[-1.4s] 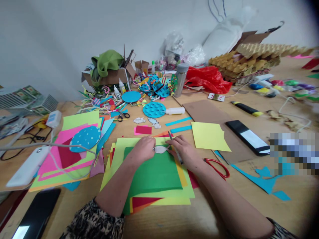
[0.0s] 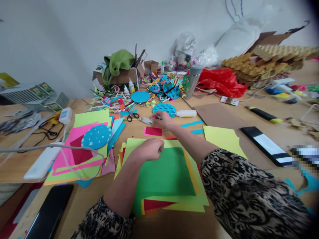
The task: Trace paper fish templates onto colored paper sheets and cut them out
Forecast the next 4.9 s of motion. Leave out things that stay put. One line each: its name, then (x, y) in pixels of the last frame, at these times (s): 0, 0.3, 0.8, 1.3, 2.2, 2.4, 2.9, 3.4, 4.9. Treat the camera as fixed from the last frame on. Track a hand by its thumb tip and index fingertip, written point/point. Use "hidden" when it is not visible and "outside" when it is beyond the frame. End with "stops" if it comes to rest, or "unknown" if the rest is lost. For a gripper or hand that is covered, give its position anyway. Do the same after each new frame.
gray pen: (159, 118) (167, 118) (200, 139) stops
red-handled scissors: (244, 178) (244, 178) (244, 178) (233, 181) (197, 161) (196, 161) (225, 146) (226, 146) (209, 161)
large green paper sheet: (163, 173) (163, 173) (163, 173) (163, 173) (171, 182) (172, 181) (182, 132) (181, 129) hidden
left hand: (156, 154)/(161, 153) (156, 154)/(162, 152) (159, 154)/(165, 149) (160, 155)/(164, 149) (167, 156)/(175, 156) (171, 154)/(180, 151) (172, 128)/(155, 113) (180, 135)/(176, 129) unknown
right hand: (155, 120)/(153, 118) (164, 119)/(160, 115) (210, 149)/(202, 141) (234, 181)/(237, 186) (184, 155)/(187, 157) (186, 155)/(189, 158) (204, 139)/(211, 142) (202, 139)/(211, 144) (182, 157)/(192, 165)

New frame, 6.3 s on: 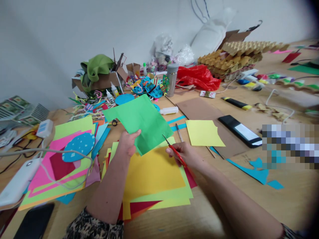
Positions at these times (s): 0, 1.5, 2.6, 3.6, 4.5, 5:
large green paper sheet: (144, 123) (146, 124) (146, 125) (147, 125) (147, 125) (150, 126)
left hand: (144, 129)/(140, 124) (148, 134)/(143, 125) (149, 134)/(144, 126) (150, 135)/(145, 127) (150, 136)/(146, 127) (152, 136)/(147, 127)
right hand: (163, 151)/(172, 158) (165, 150)/(171, 159) (165, 148)/(170, 160) (167, 145)/(170, 159) (164, 150)/(172, 159) (165, 147)/(172, 158)

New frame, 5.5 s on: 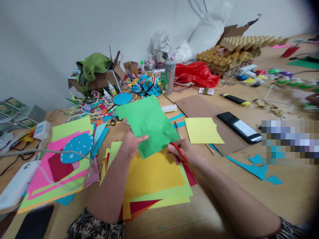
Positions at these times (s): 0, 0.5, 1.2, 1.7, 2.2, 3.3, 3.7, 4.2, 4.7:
large green paper sheet: (149, 126) (150, 125) (152, 126) (152, 127) (152, 127) (154, 129) (156, 131) stops
left hand: (152, 136)/(146, 126) (152, 136)/(147, 125) (154, 137)/(148, 126) (154, 137)/(148, 126) (154, 138)/(148, 125) (157, 141)/(153, 130) (158, 142)/(154, 130) (158, 142)/(154, 130) (155, 138)/(152, 128)
right hand: (164, 145)/(170, 156) (163, 145)/(171, 156) (165, 143)/(171, 156) (164, 143)/(172, 156) (166, 141)/(170, 155) (165, 141)/(174, 154) (166, 140)/(173, 153) stops

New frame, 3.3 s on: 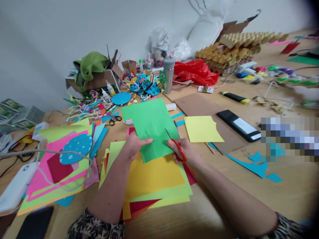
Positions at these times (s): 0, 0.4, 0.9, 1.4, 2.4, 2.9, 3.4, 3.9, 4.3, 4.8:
red-handled scissors: (177, 146) (178, 146) (178, 146) (178, 145) (192, 156) (190, 156) (190, 157) (189, 157) (188, 157) (186, 158)
large green paper sheet: (153, 129) (155, 130) (155, 130) (156, 128) (151, 133) (153, 133) (153, 134) (154, 134) stops
left hand: (156, 140)/(152, 129) (156, 141)/(153, 129) (157, 142)/(153, 130) (154, 138)/(151, 128) (143, 141)/(144, 132) (143, 142)/(144, 132) (144, 143)/(144, 132) (146, 144)/(146, 133) stops
right hand: (164, 140)/(173, 154) (165, 139)/(173, 152) (166, 140)/(173, 153) (167, 138)/(173, 154) (180, 162)/(195, 160) (178, 162)/(194, 160) (178, 163)/(191, 163) (177, 163)/(191, 163) stops

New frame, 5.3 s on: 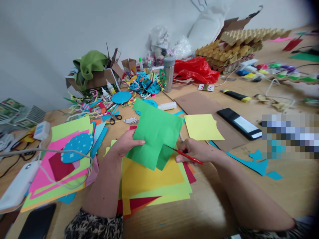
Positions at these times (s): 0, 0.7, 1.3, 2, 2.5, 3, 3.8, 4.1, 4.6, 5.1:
red-handled scissors: (185, 155) (185, 155) (185, 156) (179, 175) (174, 189) stops
large green paper sheet: (156, 134) (156, 134) (157, 135) (137, 119) (119, 113) (109, 111) (88, 113) (91, 114) (76, 104) (79, 117)
small green paper piece: hidden hidden hidden (163, 160) (162, 162) (160, 170) (136, 124) (136, 129) stops
left hand: (148, 143)/(148, 132) (148, 143)/(148, 132) (148, 144)/(149, 133) (139, 130)/(134, 123) (126, 123)/(120, 117) (120, 122)/(113, 114) (107, 121)/(96, 115) (111, 122)/(100, 116) (94, 123)/(83, 120) unknown

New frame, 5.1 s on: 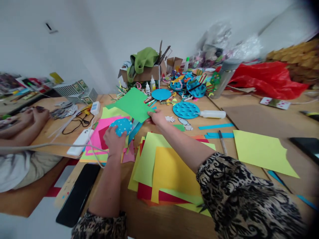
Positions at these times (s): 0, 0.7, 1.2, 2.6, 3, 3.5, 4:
red-handled scissors: (202, 206) (202, 206) hidden (217, 203) (229, 202) (283, 213) (282, 215)
large green paper sheet: (134, 104) (141, 107) (131, 119) (103, 135) stops
blue disc with white dots: (120, 127) (120, 126) (87, 111) (116, 132) stops
golden yellow paper sheet: (176, 172) (176, 172) (176, 172) (176, 172) (183, 171) (185, 171) (188, 171)
right hand: (148, 113)/(148, 111) (153, 115)/(152, 114) (143, 121)/(143, 119) (219, 194)/(207, 187) (235, 197)/(227, 198) (283, 207)/(273, 201) (232, 162)/(231, 162)

